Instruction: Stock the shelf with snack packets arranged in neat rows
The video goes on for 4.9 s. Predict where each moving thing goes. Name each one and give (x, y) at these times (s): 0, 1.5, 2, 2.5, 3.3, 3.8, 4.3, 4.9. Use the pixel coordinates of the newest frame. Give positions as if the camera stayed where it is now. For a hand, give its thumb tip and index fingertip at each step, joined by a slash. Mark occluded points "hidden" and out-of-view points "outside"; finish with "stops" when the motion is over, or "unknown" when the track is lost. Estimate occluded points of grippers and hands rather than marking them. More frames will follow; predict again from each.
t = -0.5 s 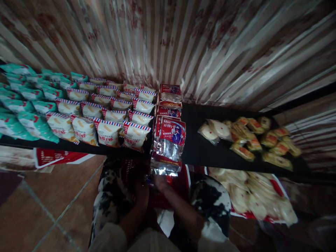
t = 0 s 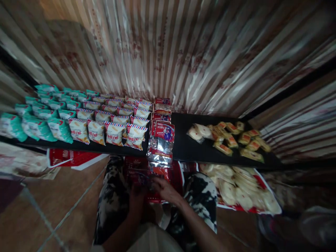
red and silver snack packet: (141, 176) (165, 114) (162, 113) (162, 114) (163, 108) stops
left hand: (145, 185)/(143, 182) (164, 121)/(166, 115) (163, 122)/(163, 116) (167, 125)/(168, 116) (147, 182)/(147, 179) unknown
right hand: (152, 184)/(149, 186) (176, 104)/(174, 103) (170, 109)/(169, 108) (171, 107)/(173, 103) (168, 171)/(166, 170) (154, 188)/(150, 177) (153, 184)/(147, 176) (158, 185)/(155, 179)

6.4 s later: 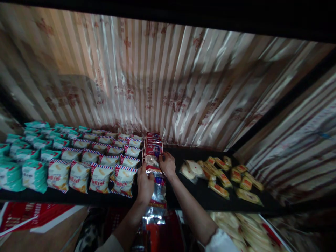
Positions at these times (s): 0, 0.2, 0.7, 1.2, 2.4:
left hand: (149, 173)/(146, 162) (149, 173)/(149, 163) (149, 172)/(150, 164) (156, 176)/(155, 164) (154, 175)/(152, 164)
right hand: (161, 156)/(160, 154) (160, 155)/(160, 152) (161, 156)/(161, 149) (160, 155)/(159, 148) (145, 152)/(149, 145)

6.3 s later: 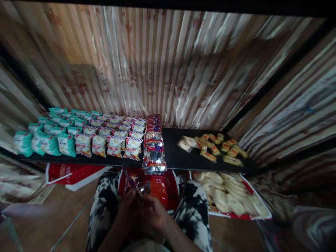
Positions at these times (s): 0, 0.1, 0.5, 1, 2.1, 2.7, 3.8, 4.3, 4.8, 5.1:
red and silver snack packet: (136, 185) (136, 184) (147, 171) (157, 138) (154, 138) stops
right hand: (143, 196)/(142, 196) (140, 198)/(140, 200) (162, 175)/(154, 179) (161, 138)/(161, 136) (152, 132)/(153, 128) (153, 131)/(154, 127) (147, 190)/(143, 189) (144, 196)/(146, 197) (150, 207)/(151, 211) (156, 196)/(159, 205)

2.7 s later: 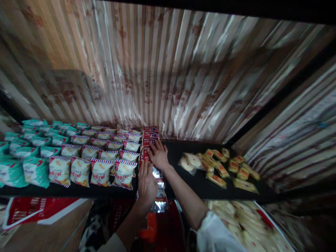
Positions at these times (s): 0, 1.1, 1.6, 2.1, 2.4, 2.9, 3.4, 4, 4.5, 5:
red and silver snack packet: hidden hidden (141, 233) (143, 245) outside (143, 251) (158, 235) outside (177, 225) (174, 193)
left hand: (152, 177)/(152, 164) (131, 231)/(134, 227) unknown
right hand: (149, 150)/(150, 144) (141, 230)/(136, 227) (137, 240)/(140, 241) outside (153, 251)/outside (174, 246)/(165, 239) (176, 236)/(170, 228) (183, 243)/(175, 228) (185, 228)/(180, 209) (180, 194)/(178, 184)

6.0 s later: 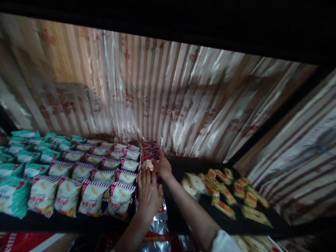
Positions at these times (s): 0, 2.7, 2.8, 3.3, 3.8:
red and silver snack packet: (151, 159) (144, 157) (144, 157) (146, 154) (146, 157)
row of overlapping red and silver snack packets: (158, 218) (158, 218) (143, 197) (145, 199) (147, 204)
right hand: (154, 159)/(157, 151) (166, 197)/(162, 190) (153, 182)/(148, 174) (139, 170)/(139, 162) (139, 174)/(143, 164)

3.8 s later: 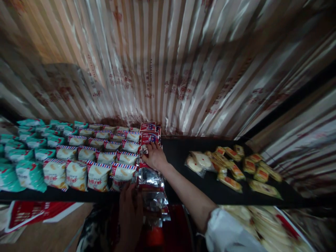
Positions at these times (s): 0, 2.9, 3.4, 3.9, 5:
row of overlapping red and silver snack packets: (152, 181) (155, 176) (156, 174) (158, 176) (158, 180)
right hand: (143, 155)/(147, 145) (162, 156)/(162, 150) (164, 153)/(167, 147) (143, 143)/(143, 136) (149, 144)/(149, 138)

